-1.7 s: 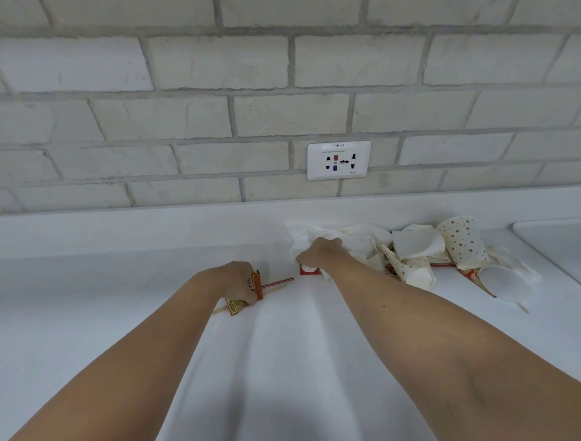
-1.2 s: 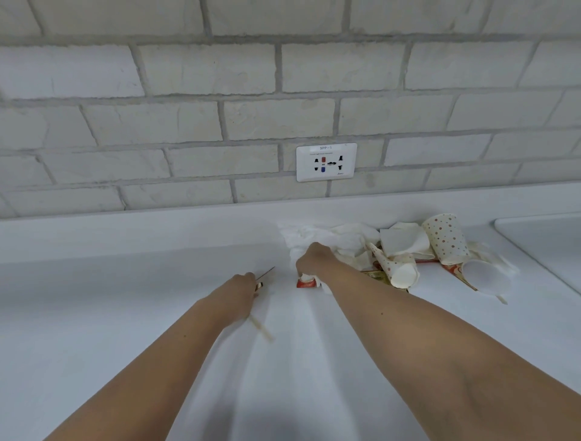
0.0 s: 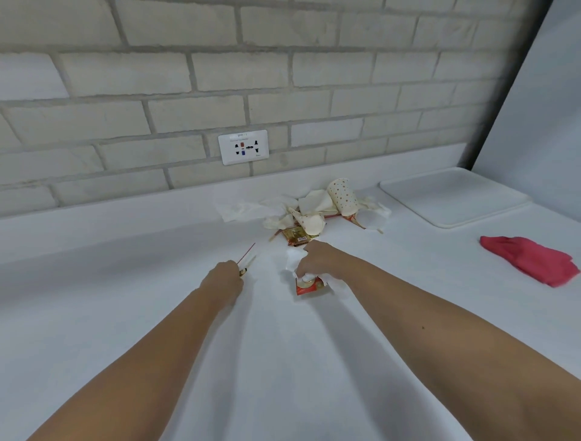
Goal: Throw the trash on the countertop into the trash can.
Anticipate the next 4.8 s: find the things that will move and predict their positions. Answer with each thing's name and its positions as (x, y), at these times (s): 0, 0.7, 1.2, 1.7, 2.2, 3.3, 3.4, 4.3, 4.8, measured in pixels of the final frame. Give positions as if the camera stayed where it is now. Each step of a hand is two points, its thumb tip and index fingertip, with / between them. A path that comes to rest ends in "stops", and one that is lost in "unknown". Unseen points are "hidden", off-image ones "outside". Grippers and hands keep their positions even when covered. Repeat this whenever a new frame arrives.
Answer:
orange and gold sachet: (242, 272) (515, 305) outside outside (574, 434) hidden hidden hidden hidden
red and wooden stirrers: (246, 258) (525, 287) outside outside outside hidden hidden hidden hidden
white tissue with red sachet: (307, 277) (547, 331) outside outside stops
left hand: (234, 278)/(232, 281) (518, 308)/(529, 323) outside outside outside/(573, 427) outside outside (308, 243)/(298, 241) (302, 208)/(296, 207)
right hand: (295, 276)/(300, 262) (544, 332)/(550, 330) outside outside outside outside outside (380, 262)/(392, 265) (363, 207)/(361, 194)

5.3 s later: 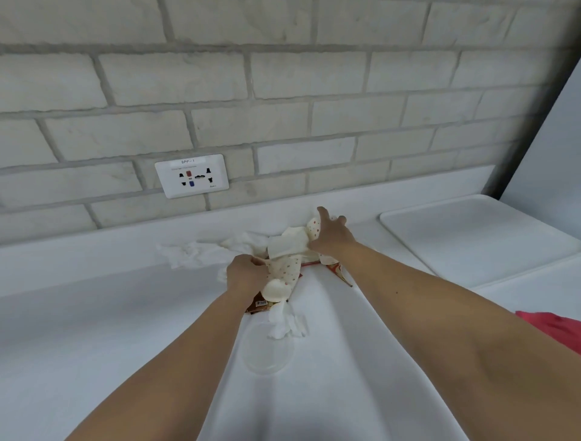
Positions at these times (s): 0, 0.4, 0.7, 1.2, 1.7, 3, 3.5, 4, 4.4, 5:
crushed polka-dot paper cup: (281, 276) (273, 282) (288, 273) (402, 308) outside outside outside outside stops
polka-dot paper cup: (316, 231) (326, 240) (349, 243) (500, 325) outside hidden hidden hidden hidden hidden
left hand: (259, 267)/(265, 270) (252, 258)/(258, 259) (260, 254)/(271, 244) (371, 288)/(374, 273) outside outside outside outside outside (311, 370)/(306, 364)
right hand: (312, 243)/(319, 211) (315, 242)/(328, 216) (341, 244)/(356, 237) (498, 339)/(528, 334) outside outside outside outside outside (396, 440)/outside

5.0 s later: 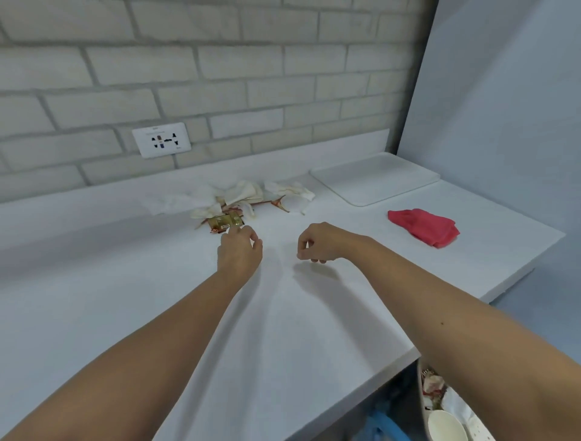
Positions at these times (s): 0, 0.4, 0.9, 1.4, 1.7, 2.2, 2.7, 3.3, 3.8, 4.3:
gold sachet: (223, 221) (223, 221) (223, 221) (229, 210) (225, 212) (193, 206) (187, 207) (169, 209) (162, 217) (194, 209)
gold wrapper with red stirrers: hidden hidden hidden hidden (239, 206) (228, 211) (227, 213) (223, 208) (224, 229) (247, 215)
left hand: (256, 237)/(254, 239) (227, 232)/(218, 225) (246, 231)/(223, 212) (239, 224)/(229, 225) (222, 221)/(224, 224) (182, 204)/(186, 208) (177, 205)/(180, 208) (158, 208)/(161, 208) (150, 215)/(156, 219) (183, 207)/(189, 211)
right hand: (301, 255)/(303, 259) (278, 246)/(281, 250) (263, 217)/(262, 217) (248, 213)/(249, 214) (247, 212)/(245, 210) (225, 222)/(232, 214) (234, 217)/(236, 219) (225, 208)/(227, 212) (228, 228)/(229, 233) (252, 215)/(250, 213)

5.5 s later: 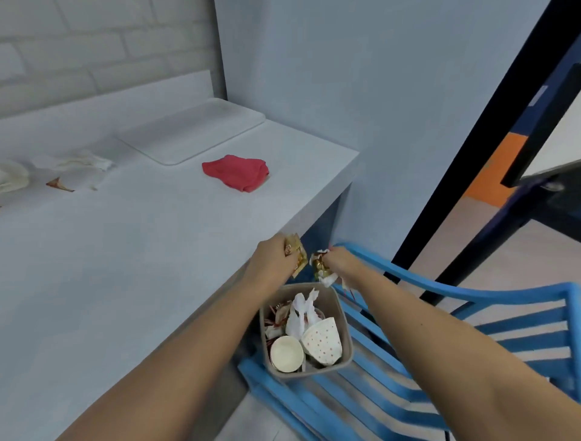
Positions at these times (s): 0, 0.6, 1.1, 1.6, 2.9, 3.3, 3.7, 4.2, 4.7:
gold sachet: (296, 252) (282, 300) (289, 306) hidden hidden hidden hidden hidden hidden
gold wrapper with red stirrers: (320, 264) (324, 321) stops
small crumpled white tissue: (328, 277) (334, 298) (338, 312) stops
left hand: (293, 248)/(293, 249) (287, 304)/(277, 294) (301, 311)/(274, 282) (304, 281)/(305, 278) outside outside outside outside outside
right hand: (327, 260)/(325, 266) (321, 299)/(320, 302) (324, 294)/(321, 294) (322, 294)/(321, 292) (5, 242)/(10, 241) outside/(4, 229) outside outside outside

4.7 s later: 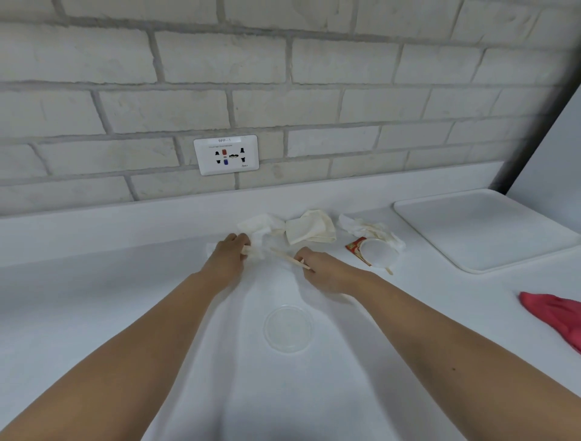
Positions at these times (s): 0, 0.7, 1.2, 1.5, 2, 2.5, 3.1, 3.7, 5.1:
long crumpled white tissue: (247, 250) (256, 244) (290, 253) (416, 270) outside outside outside outside outside
red and wooden stirrer pair: (295, 262) (288, 292) (349, 286) (480, 300) outside outside outside outside outside
clear plastic lid: (289, 328) (290, 332) (348, 330) (467, 352) outside outside hidden hidden hidden
left hand: (240, 252)/(244, 248) (244, 254)/(243, 249) (272, 262)/(273, 260) (395, 278)/(392, 272) outside outside outside outside (321, 282)/(324, 264)
right hand: (308, 268)/(298, 264) (273, 347)/(298, 306) (342, 313)/(356, 320) (475, 333)/(485, 342) outside outside outside outside (410, 301)/(429, 309)

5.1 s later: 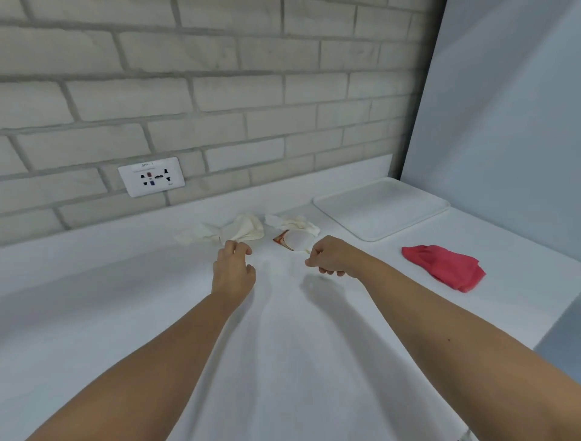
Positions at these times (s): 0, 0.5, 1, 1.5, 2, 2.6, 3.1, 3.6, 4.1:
cream folded paper: (242, 228) (242, 228) (242, 228) (234, 205) (292, 211) (454, 279) (556, 387) (517, 424) outside
stained white tissue: (292, 224) (292, 224) (278, 221) (295, 208) (333, 219) (502, 306) outside outside outside
left hand: (245, 266)/(247, 252) (230, 244)/(226, 227) (226, 236)/(224, 229) (221, 214)/(220, 211) (277, 217)/(277, 212) (445, 277)/(447, 272) (549, 407)/(547, 383) outside/(508, 412) outside/(508, 440)
right hand: (309, 263)/(319, 264) (301, 222)/(300, 221) (289, 226)/(289, 221) (306, 203)/(297, 198) (346, 209)/(352, 217) (504, 268)/(514, 290) outside/(579, 395) outside outside

